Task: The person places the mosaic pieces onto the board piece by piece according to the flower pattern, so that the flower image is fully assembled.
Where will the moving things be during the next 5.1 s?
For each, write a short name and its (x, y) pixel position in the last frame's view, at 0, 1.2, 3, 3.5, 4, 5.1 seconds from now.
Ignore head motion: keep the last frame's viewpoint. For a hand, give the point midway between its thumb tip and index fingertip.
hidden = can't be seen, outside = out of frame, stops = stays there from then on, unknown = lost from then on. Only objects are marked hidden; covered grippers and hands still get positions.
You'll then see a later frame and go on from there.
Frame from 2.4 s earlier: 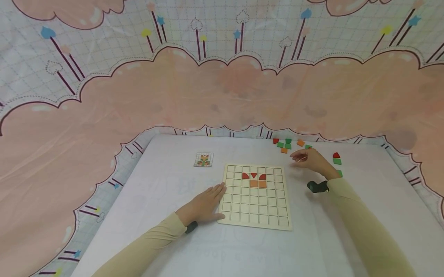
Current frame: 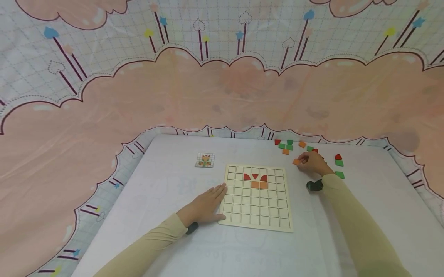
orange square tile: (296, 162) (256, 177) (247, 184) stops
right hand: (293, 164) (253, 179) (248, 180) (268, 172) (294, 163) (305, 155)

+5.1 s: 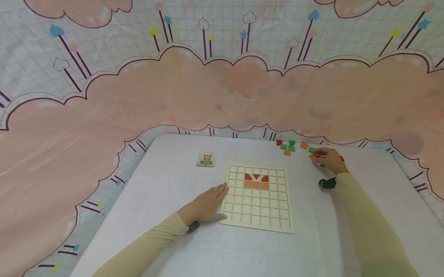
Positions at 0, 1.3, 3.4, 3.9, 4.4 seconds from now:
orange square tile: (313, 157) (310, 163) (277, 179) (259, 188) (256, 192)
right hand: (307, 156) (305, 164) (273, 179) (255, 189) (253, 192)

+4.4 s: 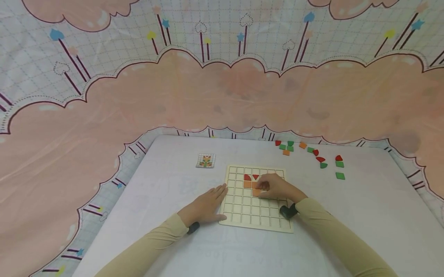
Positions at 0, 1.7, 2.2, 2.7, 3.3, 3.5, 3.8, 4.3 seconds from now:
right hand: (252, 193) (309, 162) (320, 162) (319, 167) stops

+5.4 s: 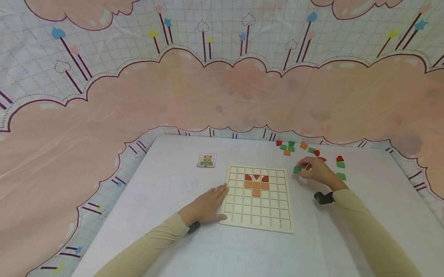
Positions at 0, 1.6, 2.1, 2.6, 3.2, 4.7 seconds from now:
green quarter-circle tile: (297, 170) (265, 194) stops
right hand: (293, 172) (261, 194) (261, 194) (261, 193) (272, 175) (285, 147)

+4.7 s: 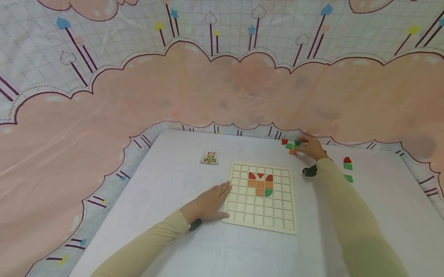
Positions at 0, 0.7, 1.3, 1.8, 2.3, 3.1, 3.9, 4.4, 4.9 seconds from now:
green quarter-circle tile: (298, 143) (296, 150) (294, 162) (294, 163) (291, 163) (290, 164) (286, 163) (264, 175) (252, 186)
right hand: (291, 144) (292, 152) (291, 161) (288, 162) (287, 164) (285, 164) (281, 163) (260, 176) (248, 188)

